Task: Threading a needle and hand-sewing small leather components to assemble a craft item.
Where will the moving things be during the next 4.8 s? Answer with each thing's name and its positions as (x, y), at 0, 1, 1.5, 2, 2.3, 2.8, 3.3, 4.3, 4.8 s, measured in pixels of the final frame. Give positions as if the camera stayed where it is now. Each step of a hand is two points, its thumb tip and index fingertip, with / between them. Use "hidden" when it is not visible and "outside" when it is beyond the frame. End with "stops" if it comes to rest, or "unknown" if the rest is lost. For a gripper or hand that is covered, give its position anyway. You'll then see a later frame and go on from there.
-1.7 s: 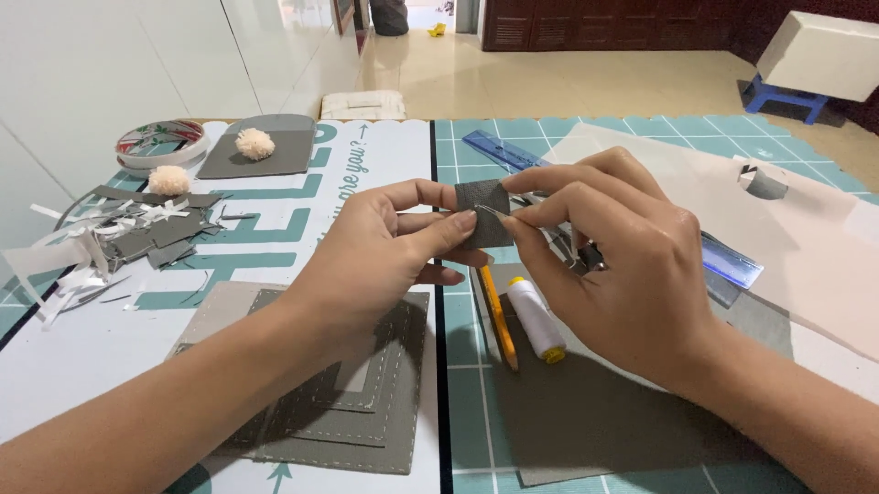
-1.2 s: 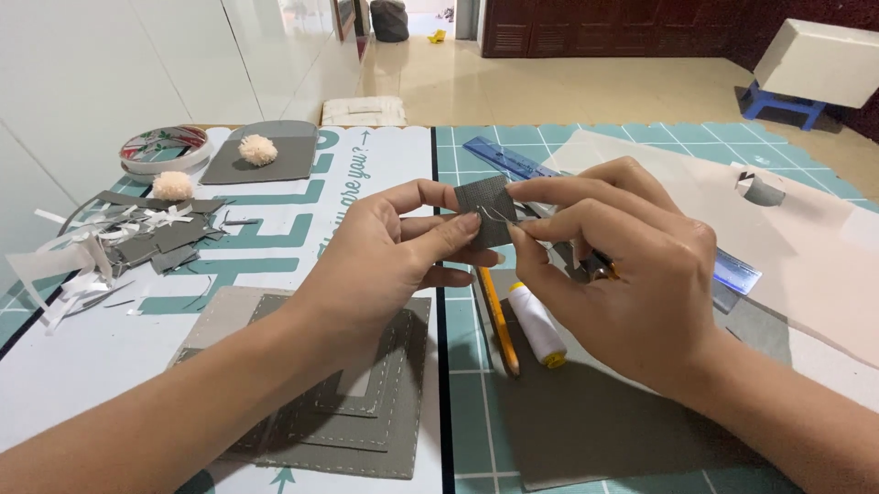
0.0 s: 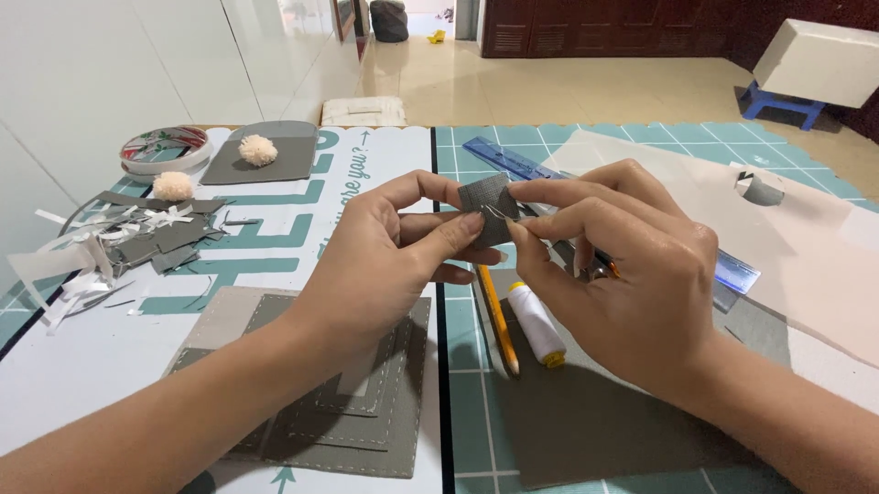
small grey leather square: (488, 210) (481, 214) (484, 222) (493, 250) (497, 243) (489, 233) stops
sewing needle with white thread: (500, 215) (500, 231) (496, 236) (502, 230) (516, 226) (514, 210) (501, 221) stops
left hand: (484, 218)/(471, 217) (459, 229)/(469, 231) (458, 232)/(472, 235) (479, 241)/(493, 230) (484, 242)/(488, 234) (480, 230)/(483, 225) stops
right hand: (520, 217)/(539, 244) (513, 234)/(517, 250) (511, 236)/(518, 259) (509, 221)/(506, 242) (515, 229)/(498, 253) (535, 204)/(540, 228) (518, 224)/(522, 240) stops

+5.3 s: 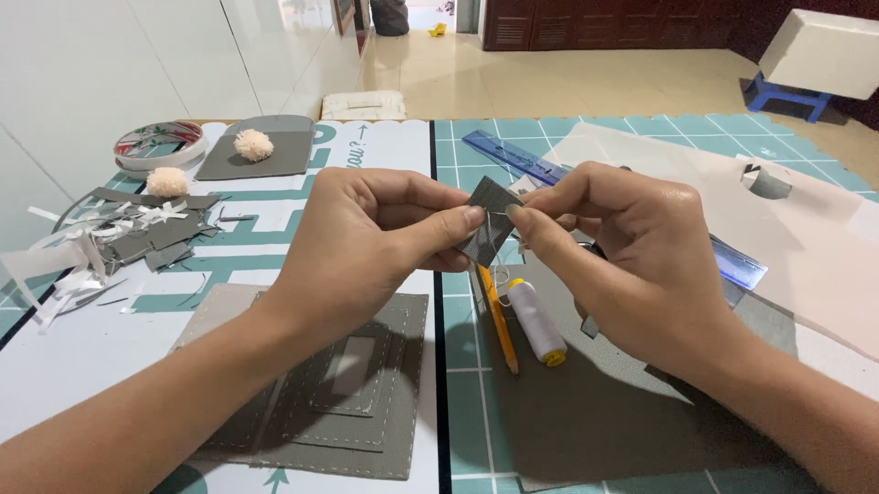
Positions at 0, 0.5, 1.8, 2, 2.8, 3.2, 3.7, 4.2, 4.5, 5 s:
small grey leather square: (488, 220) (493, 222) (507, 238) (503, 240) (522, 296) (512, 319) (501, 299) (488, 268) (492, 265) (477, 248)
sewing needle with white thread: (499, 213) (502, 212) (505, 226) (522, 218) (551, 176) (625, 139) (711, 124) (721, 111) (733, 87) (551, 153)
left hand: (482, 218)/(479, 213) (484, 218)/(488, 212) (479, 229)/(491, 227) (479, 239)/(495, 237) (500, 299)/(510, 283) (505, 338)/(541, 323) (499, 318)/(528, 313) (485, 275)/(514, 274) (493, 271)/(520, 275) (489, 240)/(513, 227)
right hand: (516, 218)/(520, 227) (521, 220)/(531, 236) (512, 228)/(511, 242) (535, 194)/(514, 211) (555, 182)/(572, 192) (624, 155)/(656, 160) (726, 164)/(723, 130) (715, 127)/(727, 123) (731, 103)/(738, 95) (560, 163)/(548, 153)

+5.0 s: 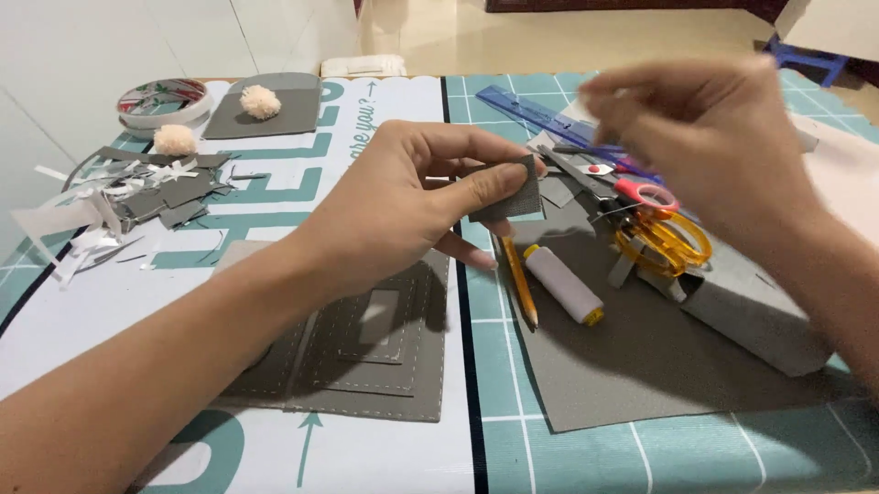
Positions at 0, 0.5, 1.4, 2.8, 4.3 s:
small grey leather square: (507, 191) (499, 172) (507, 172) (495, 148) (510, 151)
sewing needle with white thread: (582, 93) (544, 146) (520, 162) (545, 124) (528, 157)
left hand: (522, 180)/(543, 170) (501, 159)/(509, 129) (503, 171)/(507, 127) (497, 144)/(506, 146) (508, 150)/(522, 148)
right hand: (592, 103)/(579, 93) (557, 153)/(560, 165) (533, 171)/(531, 198) (554, 133)/(547, 166) (544, 160)/(531, 191)

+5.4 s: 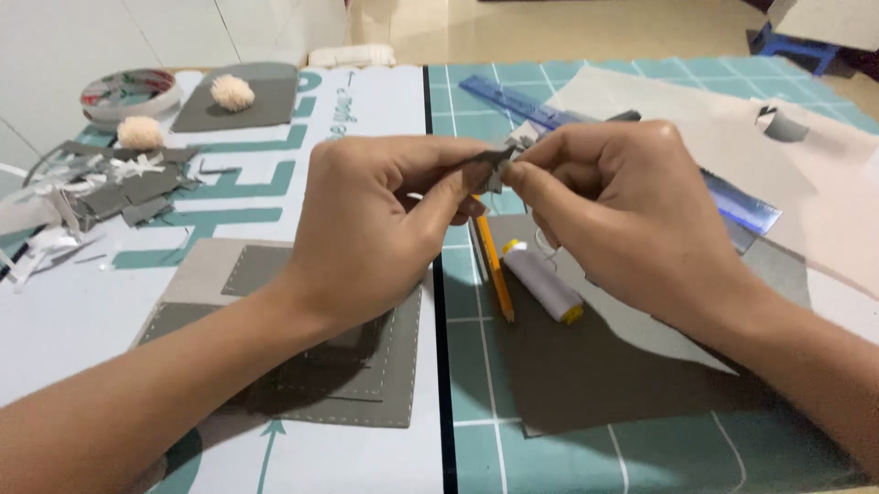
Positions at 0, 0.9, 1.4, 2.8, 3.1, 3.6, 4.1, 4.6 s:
small grey leather square: (486, 167) (482, 160) (481, 136) (511, 192) (513, 186) (510, 184) (519, 177) (523, 223)
sewing needle with white thread: (503, 167) (496, 174) (494, 139) (514, 173) (527, 162) (627, 49) (641, 68) (686, 40)
left hand: (480, 169)/(510, 150) (481, 164)/(496, 159) (474, 144)/(500, 129) (490, 183)/(500, 184) (482, 203)/(492, 195) (494, 199)/(495, 196) (515, 194)/(546, 140) (516, 234)/(546, 230)
right hand: (513, 168)/(514, 213) (496, 174)/(502, 207) (532, 136)/(536, 96) (524, 170)/(512, 184) (537, 138)/(546, 152) (617, 53)/(663, 86) (643, 104)/(672, 71) (686, 46)/(718, 51)

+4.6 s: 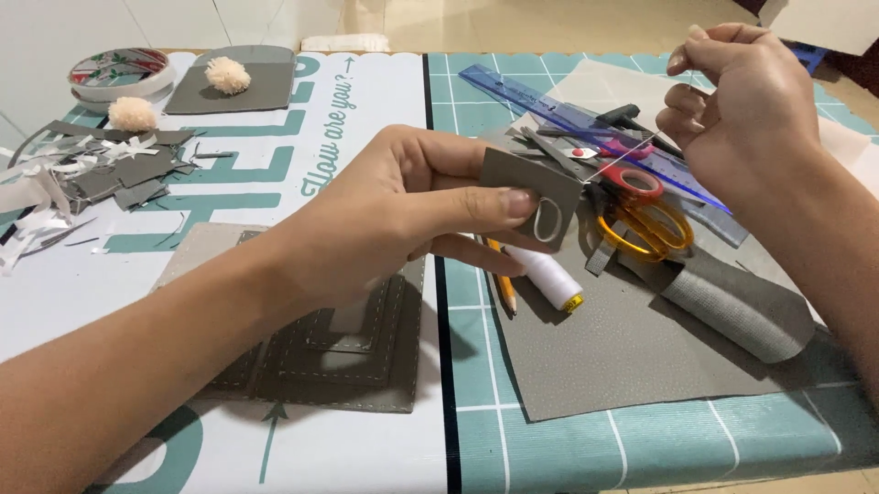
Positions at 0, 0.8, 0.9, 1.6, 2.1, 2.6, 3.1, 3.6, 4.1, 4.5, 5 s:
small grey leather square: (532, 199) (520, 201) (517, 199) (496, 176) (475, 162) (520, 201) (526, 203) (501, 170) (472, 145) (481, 151) (481, 154)
sewing needle with white thread: (689, 27) (694, 33) (692, 34) (629, 29) (553, 85) (519, 117) (554, 100) (656, 44) (523, 121) (503, 147) (502, 155)
left hand: (526, 209)/(553, 207) (530, 216)/(561, 205) (530, 211)/(565, 204) (494, 167)/(521, 189) (475, 153)/(503, 154) (517, 193)/(532, 200) (522, 200)/(525, 211) (502, 165)/(502, 186) (473, 140)/(482, 140) (483, 146)/(479, 151) (482, 146)/(472, 148)
right hand: (688, 34)/(720, 39) (700, 42)/(720, 41) (695, 43)/(716, 43) (633, 31)/(626, 47) (551, 87)/(551, 124) (524, 116)/(540, 150) (562, 102)/(584, 124) (660, 44)/(673, 59) (537, 130)/(557, 147) (521, 149)/(533, 170) (518, 154)/(534, 182)

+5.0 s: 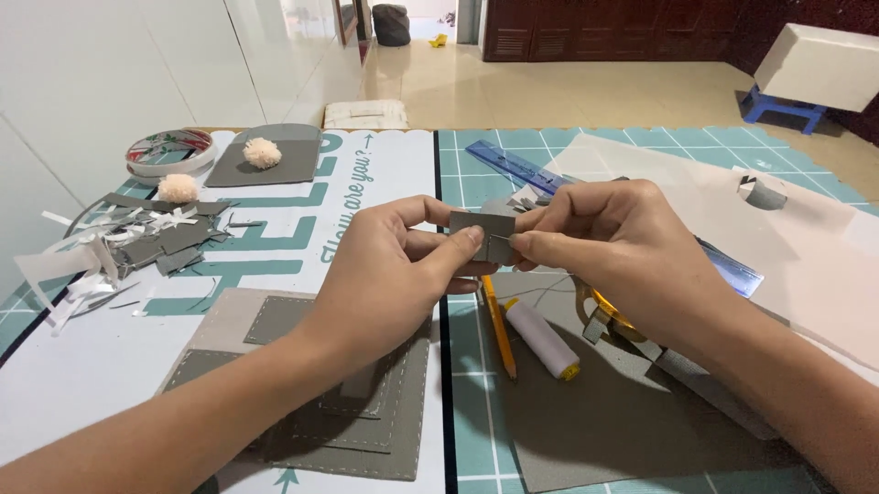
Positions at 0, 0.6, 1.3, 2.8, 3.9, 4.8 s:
small grey leather square: (482, 237) (484, 238) (484, 240) (488, 233) (489, 221) (494, 227)
sewing needle with white thread: (501, 237) (503, 235) (503, 238) (508, 233) (508, 219) (509, 223)
left hand: (483, 232)/(474, 231) (485, 232)/(479, 235) (485, 235)/(482, 237) (480, 224)/(471, 208) (489, 226)/(488, 222) (494, 232)/(482, 225)

